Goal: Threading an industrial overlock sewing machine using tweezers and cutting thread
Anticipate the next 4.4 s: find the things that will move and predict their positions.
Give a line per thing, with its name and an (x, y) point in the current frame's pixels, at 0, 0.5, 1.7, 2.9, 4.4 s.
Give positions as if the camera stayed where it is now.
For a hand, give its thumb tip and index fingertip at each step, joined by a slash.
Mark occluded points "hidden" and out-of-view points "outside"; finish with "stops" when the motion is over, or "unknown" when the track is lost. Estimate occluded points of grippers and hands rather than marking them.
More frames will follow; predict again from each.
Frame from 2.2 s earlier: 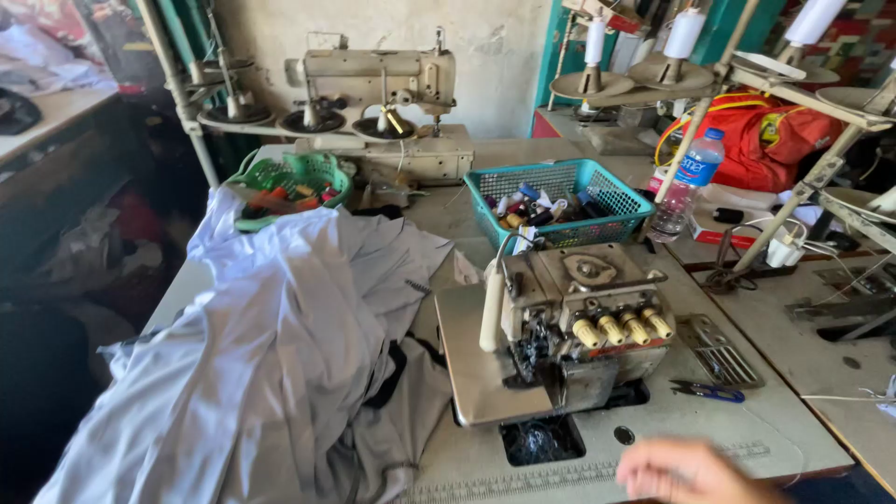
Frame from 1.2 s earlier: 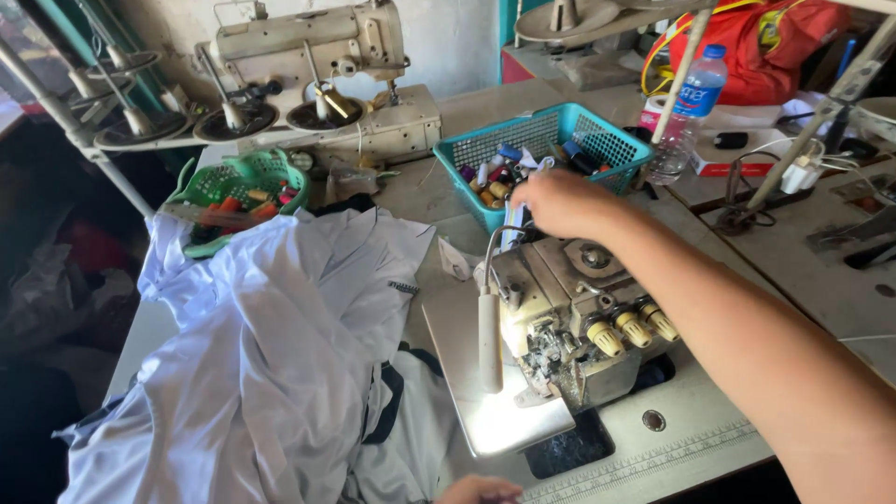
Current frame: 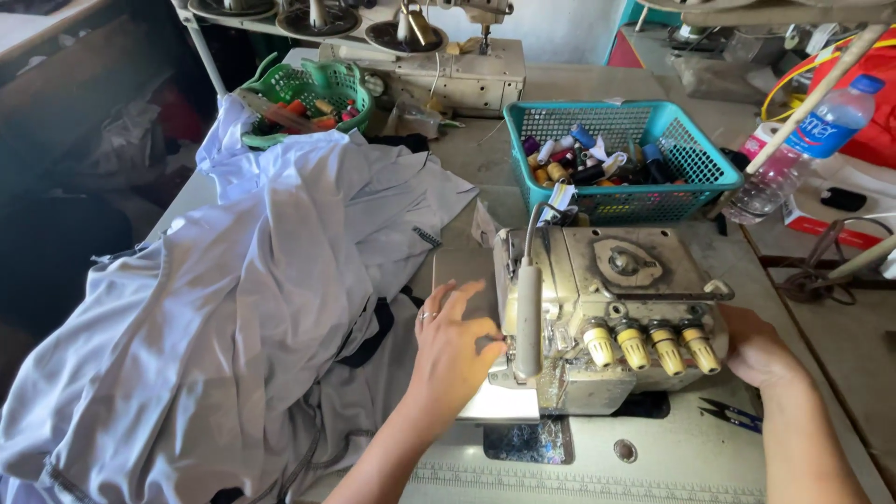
white gooseneck sewing lamp: (528, 322) (528, 322) (528, 322) (585, 341) (558, 332)
blue thread snips: (736, 416) (736, 416) (736, 416) (736, 416) (704, 452)
left hand: (500, 344)/(493, 348) (496, 339)/(490, 341) (529, 462)/(537, 381) (523, 455)/(529, 373) (488, 328)/(485, 318)
right hand: (705, 310)/(696, 312) (708, 308)/(705, 315) (627, 293)/(611, 240) (518, 282)/(533, 256) (700, 460)/(701, 445)

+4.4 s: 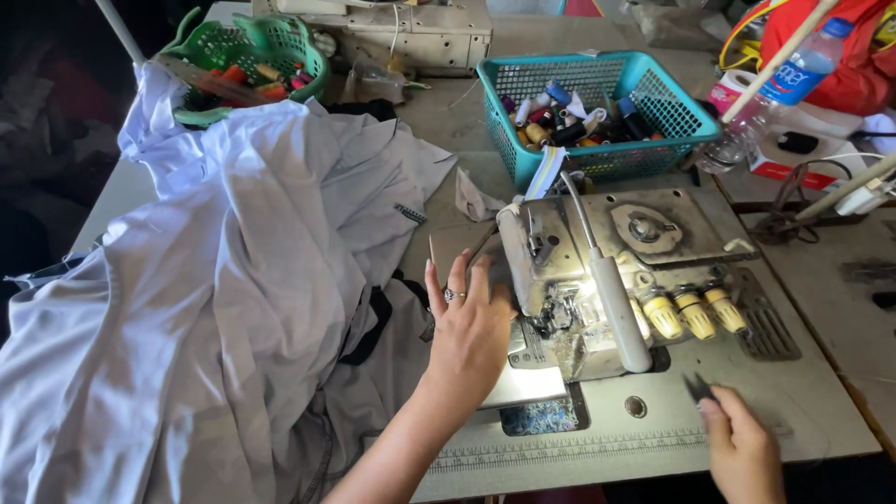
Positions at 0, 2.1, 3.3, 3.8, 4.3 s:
metal presser foot arm: (473, 253) (449, 284) stops
left hand: (504, 310)/(499, 300) (410, 447)/(425, 421) unknown

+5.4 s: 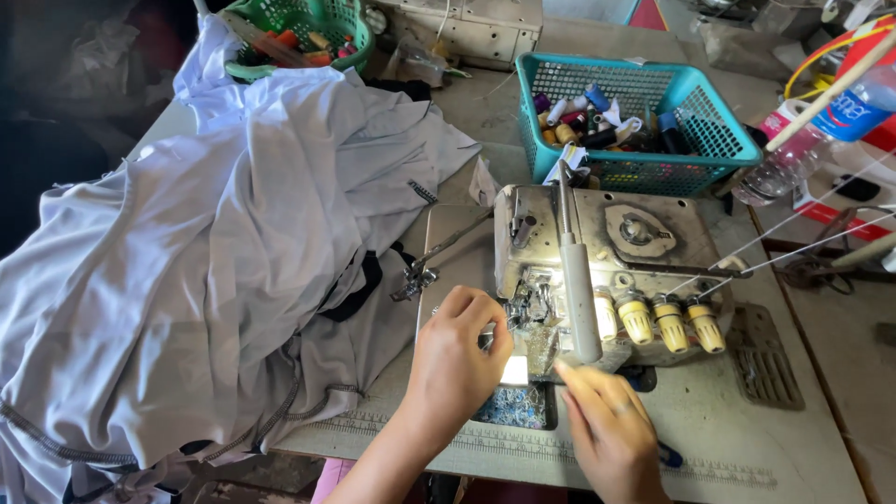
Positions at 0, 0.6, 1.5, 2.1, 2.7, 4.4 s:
white sewing thread: (529, 353) (485, 328) (507, 315) (499, 346) (527, 319) (509, 307)
left hand: (494, 324)/(495, 330) (450, 357)/(461, 355) (510, 308)/(517, 317) (503, 342)/(506, 339) (505, 318)/(514, 324) (499, 311)/(508, 317)
right hand: (567, 391)/(562, 364) (503, 314)/(496, 320) (502, 329)/(491, 325) (485, 394)/(486, 375) (543, 324)/(548, 326) (489, 449)/(484, 383)

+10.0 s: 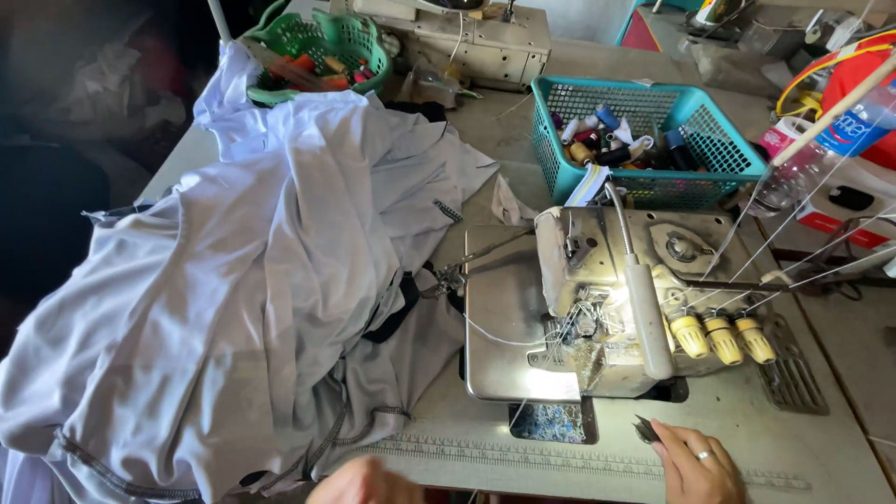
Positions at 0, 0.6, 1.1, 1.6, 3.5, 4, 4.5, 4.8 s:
blue thread snips: (651, 434) (495, 469) (505, 466) (516, 463) (649, 447) stops
white sewing thread: (521, 409) (491, 454) (509, 431) (527, 407) hidden hidden (554, 405) (547, 413)
left hand: (372, 476)/outside (476, 497)/(481, 502) unknown
right hand: (667, 441)/(653, 424) (515, 460)/(488, 441) (529, 447)/(516, 426) (522, 460)/(510, 433) outside outside (893, 496)/(885, 480) outside

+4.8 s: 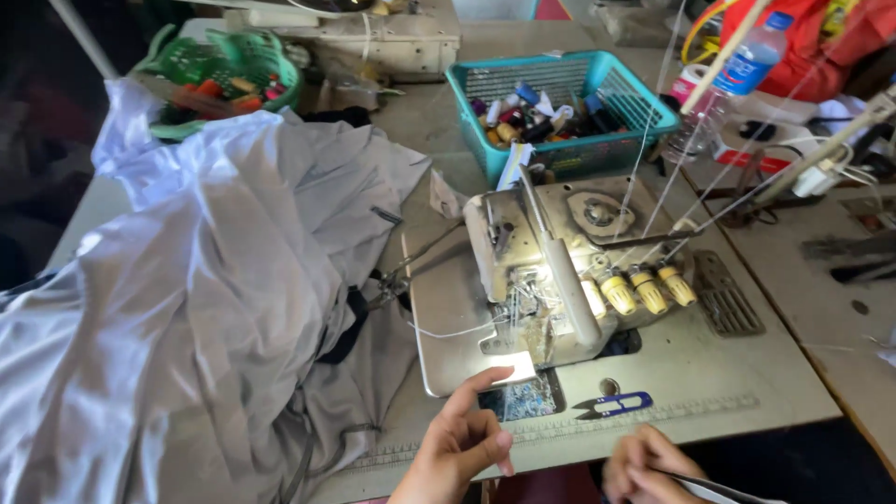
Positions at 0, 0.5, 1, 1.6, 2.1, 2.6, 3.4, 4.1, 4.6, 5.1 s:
blue thread snips: (615, 406) (615, 406) (615, 406) (615, 406) (615, 406) (615, 406) (615, 406) (615, 406) (616, 417) (571, 438)
metal tweezers: (717, 489) (516, 377) hidden hidden (501, 354) (629, 444) (564, 437) (746, 420) (680, 429) (624, 436)
white sewing thread: (504, 406) (502, 415) (529, 404) (501, 443) (451, 410) (496, 416) (540, 407) (551, 420) (559, 401) (562, 394)
left hand: (514, 437)/(511, 372) (499, 444)/(512, 395) (374, 388)/(380, 365) (492, 448)/(508, 445) (440, 427)/(446, 425) (492, 442)/(501, 442) (537, 415)/(540, 411) (548, 424)/(549, 422) (551, 412)/(550, 412) (556, 409)/(559, 405)
right hand: (638, 462)/(642, 462) (516, 355)/(515, 337) (511, 461)/(509, 423) (563, 365)/(541, 350) (545, 350)/(522, 328) (603, 444)/(609, 455) (575, 451)/(557, 431) (659, 421)/(646, 416) (630, 408)/(612, 408) (579, 433)/(563, 466)

